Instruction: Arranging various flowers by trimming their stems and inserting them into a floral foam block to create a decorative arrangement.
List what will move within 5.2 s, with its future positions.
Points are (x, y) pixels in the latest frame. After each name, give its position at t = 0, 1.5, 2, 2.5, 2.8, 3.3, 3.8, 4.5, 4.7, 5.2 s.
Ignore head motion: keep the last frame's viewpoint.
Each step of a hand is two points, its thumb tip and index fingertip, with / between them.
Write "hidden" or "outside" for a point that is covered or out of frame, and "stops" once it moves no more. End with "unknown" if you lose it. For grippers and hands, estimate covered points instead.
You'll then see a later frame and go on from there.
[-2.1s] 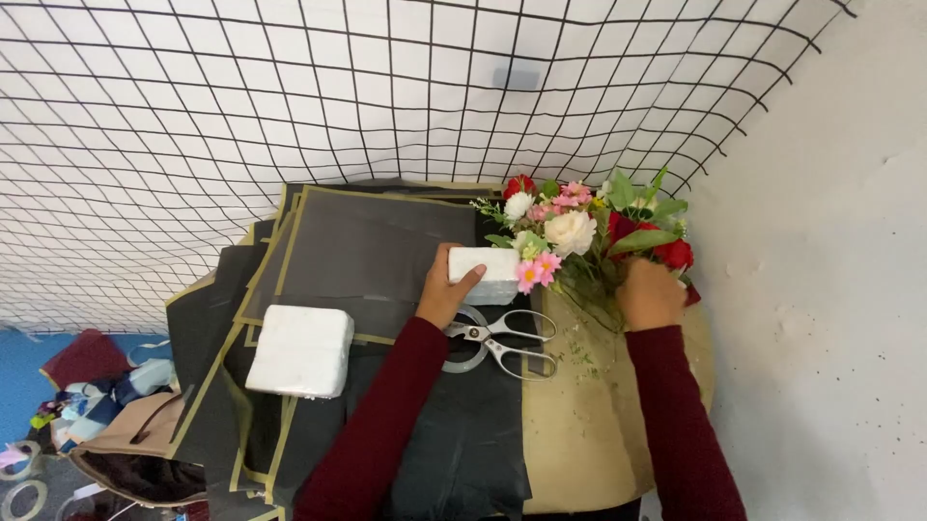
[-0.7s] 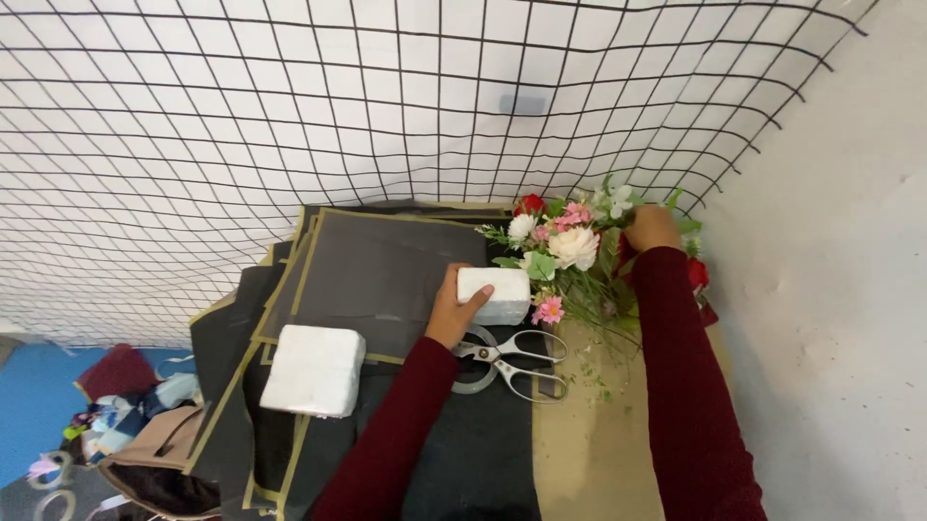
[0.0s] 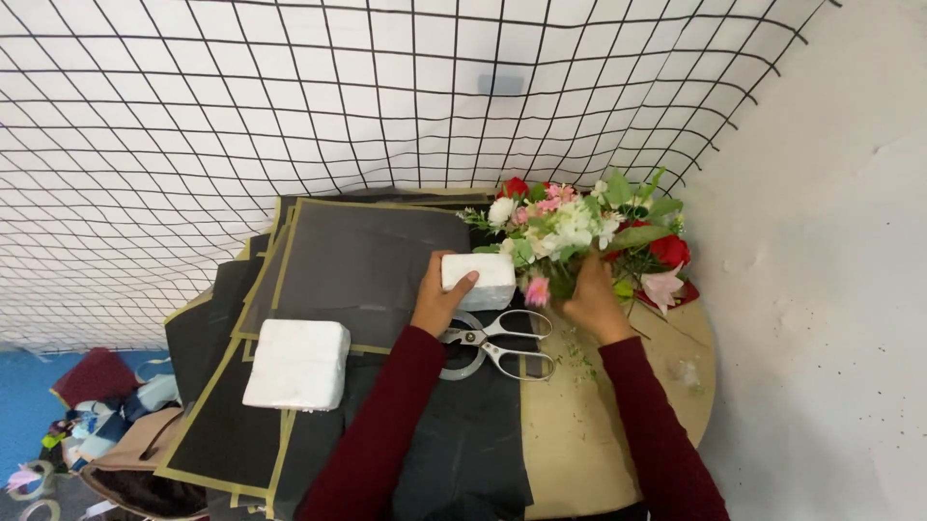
small red rose: (513, 188) hidden hidden hidden hidden (509, 114) (486, 191) (511, 191) (446, 196) (446, 196)
pale blue-white blossom sprig: (571, 229) (560, 216) (505, 234) stops
small white flower sprig: (501, 211) (502, 183) (459, 181) (459, 181) (459, 181) (459, 181) (459, 181) (459, 181) (459, 181) (469, 209)
left hand: (478, 270)/(461, 261) (478, 271)/(461, 261) (477, 274)/(462, 263) (472, 277)/(458, 265) (472, 278)/(458, 265) (476, 276)/(462, 266) (465, 271)/(452, 261) stops
right hand: (552, 307)/(593, 254) (578, 259)/(575, 265) (558, 173)/(557, 165) (534, 196)/(540, 205) (523, 201)/(523, 198) (540, 150)/(535, 122) (540, 238)/(549, 191) (561, 248)/(557, 244) (562, 227)/(563, 220) (560, 260)/(550, 254)

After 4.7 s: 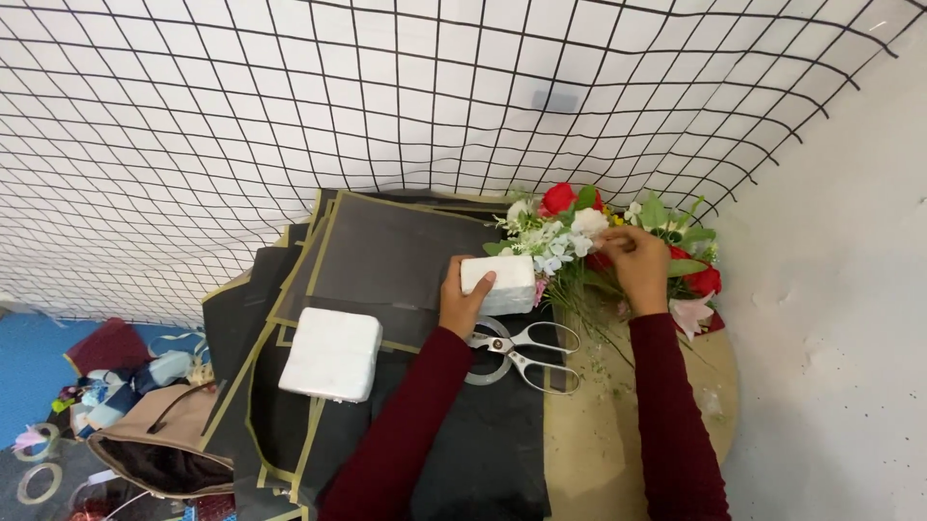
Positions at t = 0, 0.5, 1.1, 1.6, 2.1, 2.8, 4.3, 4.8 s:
white foam block: (498, 284) (500, 283) (500, 284) (487, 278) (480, 275) (486, 280) (490, 282) (477, 265)
large crimson rose with leaves: (657, 259) (657, 259) (657, 259) (657, 259) (657, 259) (635, 253) (602, 258) (607, 257)
small white flower sprig: (519, 213) (523, 217) (619, 145) (566, 202) (596, 202) (606, 204) stops
pink flower sprig with leaves: (540, 288) (540, 288) (540, 288) (540, 288) (545, 260) stops
pale pink lily: (691, 313) (691, 313) (691, 313) (691, 313) (691, 313) (691, 313) (671, 330) (673, 337)
red rose sprig with greenery: (702, 281) (702, 281) (702, 281) (702, 281) (702, 281) (702, 281) hidden (648, 286)
left hand: (494, 273)/(480, 266) (495, 273)/(482, 265) (496, 273)/(482, 265) (480, 267)/(466, 262) (465, 264)/(456, 262) (476, 267)/(465, 262) (484, 268)/(475, 263) (454, 246)/(430, 236)
right hand: (598, 242)/(599, 236) (592, 274)/(582, 268) (619, 260)/(612, 252) (517, 309)/(575, 228) (550, 267)/(587, 241) (632, 305)/(633, 301) (616, 288)/(624, 272) (642, 284)/(664, 257)

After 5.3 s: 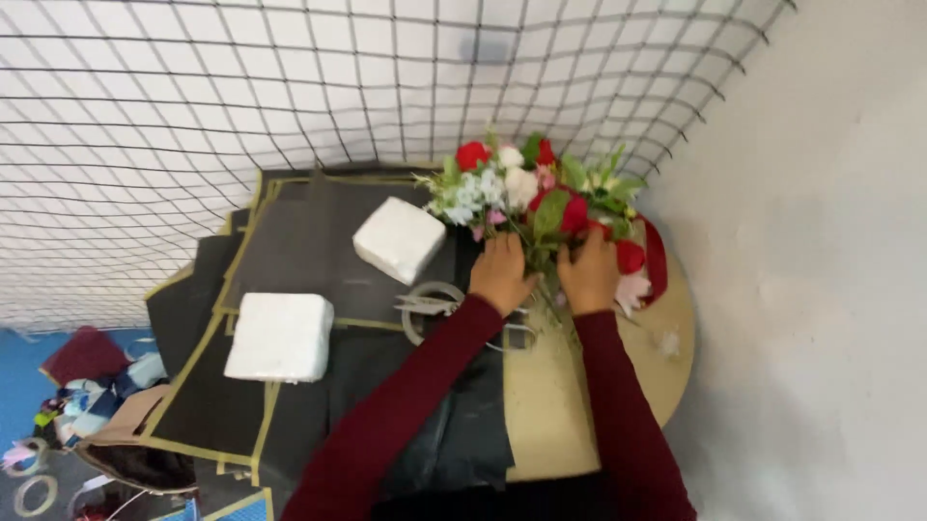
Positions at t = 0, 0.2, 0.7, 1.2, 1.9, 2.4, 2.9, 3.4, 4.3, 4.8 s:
large crimson rose with leaves: (559, 214) (556, 210) (520, 164) (574, 192) (656, 168) (619, 185) (528, 136) (519, 163) (622, 170) (576, 149)
pale blue-white blossom sprig: (474, 194) (474, 194) (474, 194) (474, 194) (474, 194) (494, 197) (484, 198) (461, 208) (548, 201) (548, 201)
pink flower sprig with leaves: (490, 221) (490, 221) (490, 221) (490, 221) hidden hidden hidden hidden (503, 220) (509, 224)
pink blossom sprig: (545, 177) (545, 177) (545, 177) (545, 177) (545, 177) hidden hidden hidden (544, 149) (500, 151)
left hand: (535, 279)/(517, 244) (521, 264)/(512, 229) (526, 225)/(523, 217) (552, 247)/(549, 236) (524, 238)/(500, 222) (509, 230)/(479, 220) (493, 214)/(464, 228) (491, 223)/(466, 224) (512, 227)/(498, 205) (531, 248)/(520, 220)
right hand: (564, 250)/(584, 241) (566, 250)/(586, 246) (587, 247)/(591, 245) (558, 241)/(562, 241) (648, 235)/(632, 231) (583, 233)/(599, 240) (513, 221)/(537, 189) (508, 243)/(523, 214) (587, 221)/(599, 234) (527, 225)/(546, 223)

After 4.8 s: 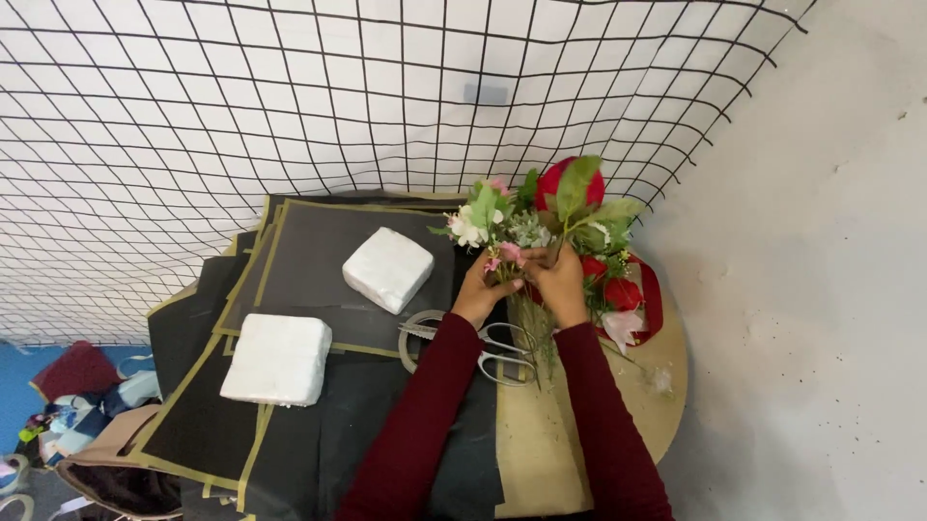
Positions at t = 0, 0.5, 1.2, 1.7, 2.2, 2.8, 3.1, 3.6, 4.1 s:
white foam block: (277, 359) (277, 359) (277, 359) (260, 364) (293, 338) (313, 333) stops
large crimson rose with leaves: (571, 188) (665, 198) (634, 239) (585, 217) (515, 220) (551, 234) (517, 212) (537, 218) (540, 233)
pink flower sprig with leaves: (504, 256) (482, 212) (497, 228) (473, 230) stops
pink blossom sprig: (497, 188) (611, 153) (599, 211) stops
stack of black gold-edged wrapping sheets: (345, 342) (345, 342) (345, 342) (339, 361) (361, 365) stops
left hand: (526, 280)/(515, 253) (503, 229)/(456, 201) (523, 273)/(498, 247) (386, 361)/(352, 263) (414, 353)/(394, 257) (512, 355)/(506, 333) (486, 329)/(491, 329) (492, 338)/(497, 336) (488, 343)/(498, 344)
right hand: (522, 258)/(541, 257) (589, 259)/(602, 255) (595, 287)/(600, 285) (544, 272)/(549, 289) (492, 274)/(498, 291) (519, 281)/(516, 287) (526, 286)/(509, 285) (520, 275)/(510, 276) (533, 277)/(529, 278)

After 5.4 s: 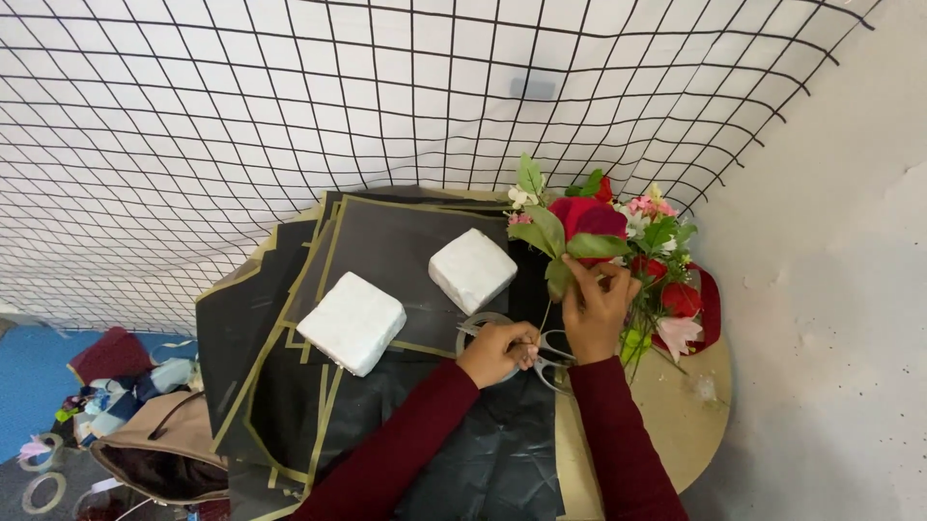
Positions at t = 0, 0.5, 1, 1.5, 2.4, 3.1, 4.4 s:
white foam block: (472, 269) (472, 269) (472, 269) (472, 269) (472, 269) (475, 270) (494, 274)
large crimson rose with leaves: (585, 229) (565, 226) (583, 234) (592, 241) (584, 226) (632, 236) (679, 198)
left hand: (532, 345)/(540, 351) (536, 351)/(540, 354) (543, 354)/(544, 361) (547, 361)/(547, 369) (536, 344)/(535, 352) (481, 282)/(435, 254) (479, 302)/(505, 264)
right hand: (584, 275)/(562, 263) (583, 272)/(574, 278) (621, 267)/(610, 278) (635, 259)/(643, 255) (564, 271)/(539, 272) (573, 273)/(563, 271) (562, 228)/(556, 232)

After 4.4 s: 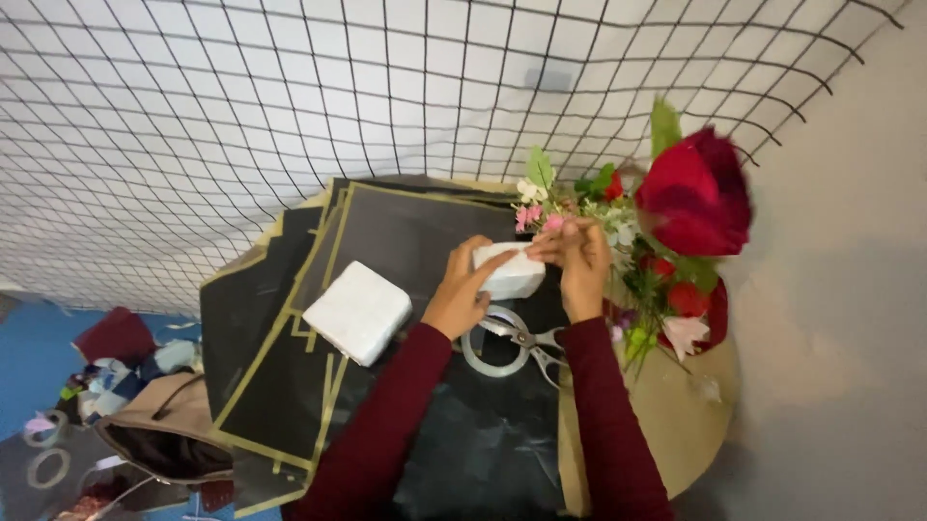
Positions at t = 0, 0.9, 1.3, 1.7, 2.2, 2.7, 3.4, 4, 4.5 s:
large crimson rose with leaves: (695, 195) (665, 195) (660, 187) (659, 190) (624, 184) (589, 190) (567, 198) (560, 225) (550, 236)
right hand: (573, 223)/(566, 227) (554, 235)/(546, 237) (561, 234)/(550, 241) (559, 234)/(547, 242) (544, 237)/(533, 246) (527, 247)/(520, 248) (523, 257)/(527, 258) (532, 250)/(545, 224) (530, 254)/(541, 231)

